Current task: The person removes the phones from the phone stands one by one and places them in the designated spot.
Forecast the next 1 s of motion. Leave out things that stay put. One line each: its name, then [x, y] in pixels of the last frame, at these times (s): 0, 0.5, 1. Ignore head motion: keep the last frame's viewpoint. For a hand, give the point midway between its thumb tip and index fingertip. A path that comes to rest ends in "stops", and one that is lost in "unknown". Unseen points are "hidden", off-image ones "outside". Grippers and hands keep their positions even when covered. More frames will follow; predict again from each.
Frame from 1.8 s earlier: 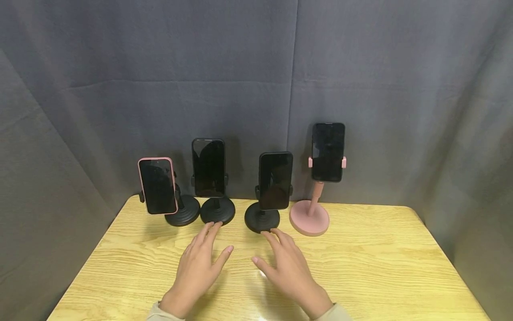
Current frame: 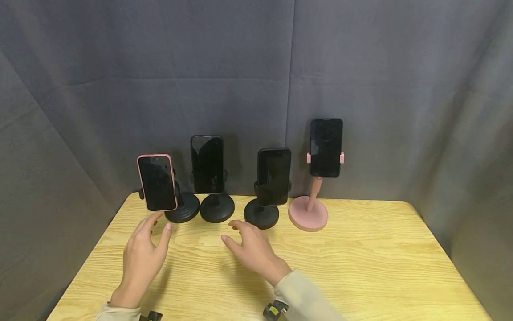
left hand: [173, 214] [154, 209] [147, 204]
right hand: [228, 225] [214, 218] [204, 214]

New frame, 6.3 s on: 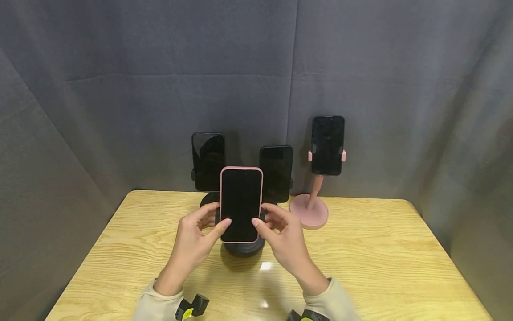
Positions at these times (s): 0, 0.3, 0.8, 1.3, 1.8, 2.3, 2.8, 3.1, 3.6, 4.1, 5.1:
phone in pink case: [240, 204] [248, 206] [258, 213] [261, 216] [262, 221] [266, 226] [267, 229] [267, 229] [267, 230] [268, 229] [269, 226]
black phone stand with ridged round base: [243, 248] [250, 250] [258, 255] [259, 258] [261, 262] [263, 265] hidden hidden hidden hidden hidden
left hand: [230, 211] [237, 212] [246, 217] [250, 220] [252, 226] [254, 230] [257, 231] [258, 232] [258, 233] [258, 232] [254, 224]
right hand: [257, 211] [264, 213] [272, 219] [275, 221] [276, 226] [278, 232] [276, 234] [277, 225] [269, 210] [266, 209] [268, 206]

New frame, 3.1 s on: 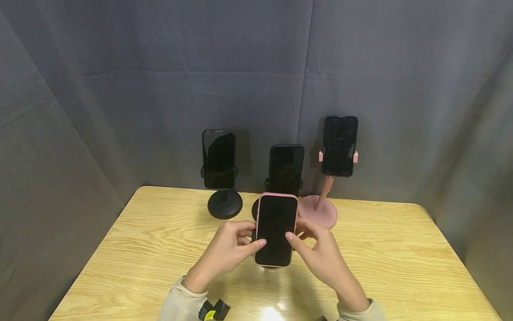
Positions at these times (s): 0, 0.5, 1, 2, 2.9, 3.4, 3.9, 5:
phone in pink case: [276, 229] [276, 230] [276, 229] [277, 226] [278, 217] [277, 217] stops
left hand: [266, 232] [266, 233] [266, 231] [262, 224] [261, 223] [258, 226] stops
right hand: [285, 226] [278, 210] [275, 209] [277, 205] [278, 200] [278, 197] [276, 195] [276, 192]

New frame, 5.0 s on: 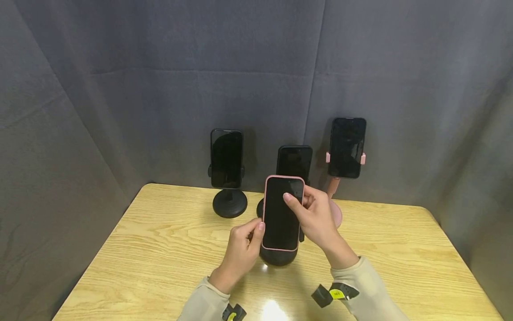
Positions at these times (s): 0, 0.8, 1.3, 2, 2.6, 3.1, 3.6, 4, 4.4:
phone in pink case: [283, 213] [283, 211] [283, 211] [282, 209] [284, 207] [284, 205] [284, 204] [284, 203] [321, 162]
black phone stand with ridged round base: [278, 256] [279, 255] [279, 254] [278, 254] [279, 252] [279, 251] [279, 250] [280, 249] [282, 242]
right hand: [283, 192] [282, 191] [282, 190] [283, 187] [283, 185] [284, 184] [285, 183] [286, 182] [322, 145]

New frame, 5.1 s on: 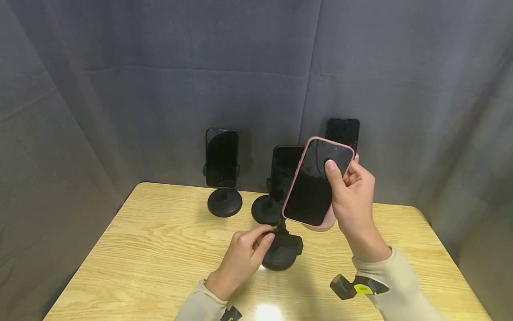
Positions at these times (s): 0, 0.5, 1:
phone in pink case: [318, 182] [317, 196] [326, 205]
right hand: [321, 160] [320, 175] [329, 182]

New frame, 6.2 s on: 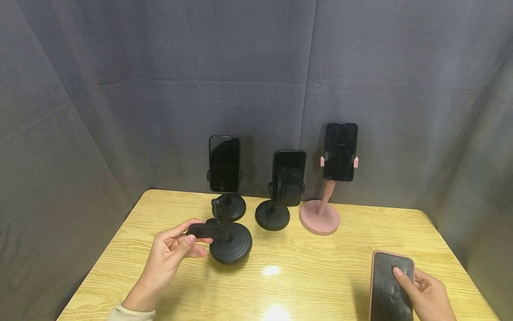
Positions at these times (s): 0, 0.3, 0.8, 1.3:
phone in pink case: [392, 289] [397, 291] [399, 291] [406, 293]
black phone stand with ridged round base: [224, 235] [211, 232] [200, 223] [189, 217]
left hand: [205, 225] [191, 222] [178, 212] [169, 205]
right hand: [385, 262] [387, 267] [392, 268] [396, 271]

